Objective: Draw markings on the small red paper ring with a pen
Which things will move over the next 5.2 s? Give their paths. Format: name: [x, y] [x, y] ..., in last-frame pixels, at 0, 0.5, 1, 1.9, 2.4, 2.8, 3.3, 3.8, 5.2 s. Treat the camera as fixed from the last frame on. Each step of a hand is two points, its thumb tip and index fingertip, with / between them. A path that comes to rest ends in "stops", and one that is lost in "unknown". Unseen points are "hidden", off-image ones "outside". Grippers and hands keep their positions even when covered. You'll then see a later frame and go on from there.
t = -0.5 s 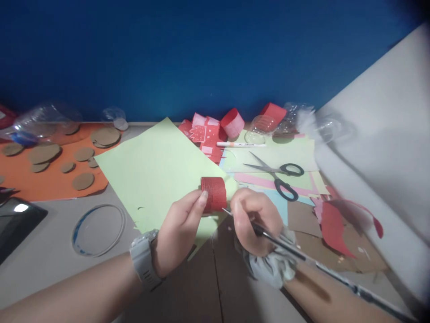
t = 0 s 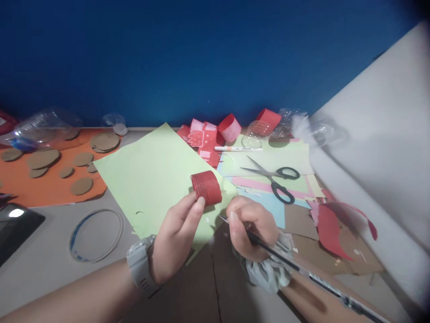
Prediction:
black and clear pen: [302, 260] [300, 255] [296, 246] [303, 241] [291, 260] [288, 258] [288, 251] [288, 253] [292, 252]
left hand: [206, 195]/[220, 198] [211, 201]/[208, 220] [212, 201]/[211, 221] [211, 201]/[213, 218] [217, 205]/[226, 195] [216, 206]/[224, 201] [216, 210]/[212, 220] [216, 209]/[215, 218] [217, 208]/[222, 215]

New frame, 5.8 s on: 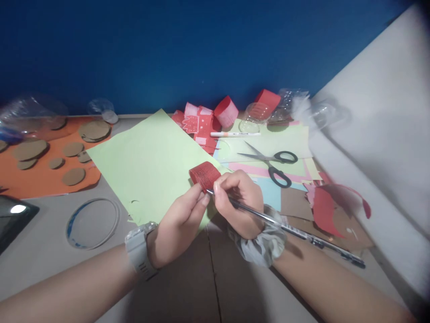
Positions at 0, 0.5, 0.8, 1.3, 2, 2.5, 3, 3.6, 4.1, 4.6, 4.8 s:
black and clear pen: [282, 227] [284, 227] [283, 227] [290, 232] [285, 230] [291, 230] [288, 228] [296, 231] [289, 228] stops
left hand: [212, 192]/[214, 202] [212, 192]/[215, 200] [212, 192]/[218, 197] [214, 192]/[225, 186] [212, 192]/[222, 191] [213, 193]/[224, 189] [214, 192]/[224, 187] [215, 191]/[225, 183] stops
right hand: [213, 188]/[222, 195] [214, 187]/[223, 195] [214, 187]/[222, 195] [219, 189]/[228, 197] [215, 188]/[224, 196] [219, 189]/[228, 197] [218, 188]/[226, 195] [224, 187]/[233, 195] [218, 189]/[228, 196] stops

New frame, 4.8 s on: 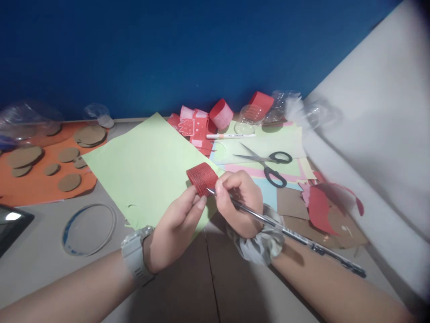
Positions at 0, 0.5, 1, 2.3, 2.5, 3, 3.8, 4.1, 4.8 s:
black and clear pen: [282, 230] [285, 228] [287, 231] [288, 228] [288, 229] [288, 228] [292, 225] stops
left hand: [210, 194]/[219, 185] [209, 193]/[218, 183] [208, 193]/[218, 183] [209, 193]/[219, 186] [209, 193]/[219, 188] [208, 194]/[214, 198] [209, 193]/[218, 192] [209, 193]/[219, 186] [209, 193]/[221, 180]
right hand: [214, 190]/[224, 197] [215, 191]/[226, 196] [216, 190]/[226, 195] [218, 188]/[228, 193] [219, 185]/[228, 193] [221, 184]/[228, 192] [226, 180]/[231, 192] stops

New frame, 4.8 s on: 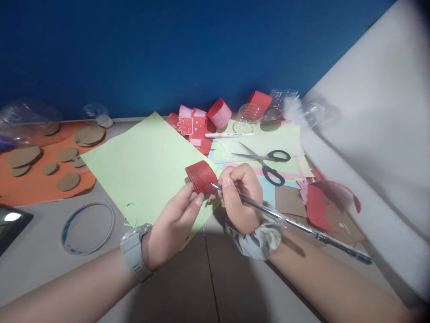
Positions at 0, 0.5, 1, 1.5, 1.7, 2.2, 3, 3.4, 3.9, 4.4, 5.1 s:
black and clear pen: [288, 221] [290, 220] [288, 219] [289, 217] [289, 218] [289, 216] [291, 217] [291, 215] [291, 215] [294, 213] [290, 213]
right hand: [224, 178]/[229, 190] [227, 175]/[232, 188] [224, 176]/[230, 189] [225, 176]/[230, 189] [226, 175]/[231, 189] [228, 173]/[233, 188] [228, 174]/[233, 187] [230, 173]/[234, 186] [231, 172]/[235, 185] stops

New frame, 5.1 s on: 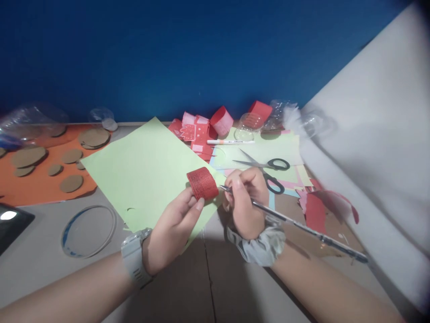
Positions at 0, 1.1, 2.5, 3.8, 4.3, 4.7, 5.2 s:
small red paper ring: [202, 183] [200, 185] [200, 186] [200, 185] [194, 181] stops
black and clear pen: [290, 222] [278, 229] [283, 224] [288, 237] [284, 248] [283, 246] [278, 241]
left hand: [208, 195]/[220, 185] [203, 196]/[214, 190] [204, 196]/[215, 185] [202, 193]/[215, 181] [194, 186]/[208, 178] [196, 185]/[208, 179] [197, 185]/[206, 183]
right hand: [233, 178]/[237, 190] [212, 192]/[220, 200] [214, 191]/[221, 200] [217, 200]/[226, 210] [214, 203]/[226, 216] [215, 200]/[221, 214] [214, 199]/[219, 213]

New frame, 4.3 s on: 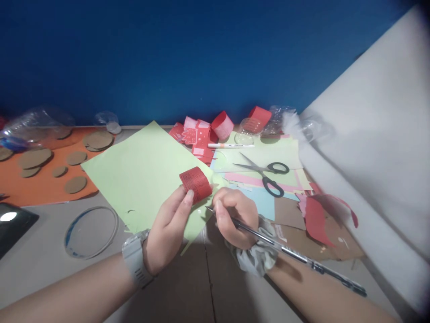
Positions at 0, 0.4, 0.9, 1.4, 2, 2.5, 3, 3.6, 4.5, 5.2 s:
small red paper ring: [196, 184] [195, 184] [193, 183] [195, 184] [200, 189] stops
black and clear pen: [284, 250] [282, 249] [278, 244] [278, 246] [274, 239] [275, 237] [275, 237] [274, 230] [278, 228] [278, 233]
left hand: [196, 189]/[209, 181] [197, 188]/[209, 181] [199, 188]/[207, 186] [197, 191]/[205, 189] [203, 194]/[206, 209] [201, 193]/[204, 208] stops
right hand: [215, 206]/[227, 218] [216, 203]/[221, 216] [215, 202]/[220, 215] [215, 204]/[221, 217] [215, 200]/[219, 210] [213, 199]/[218, 208] [213, 198]/[218, 208] [211, 196]/[218, 207] [210, 201]/[216, 210] [209, 203]/[215, 211]

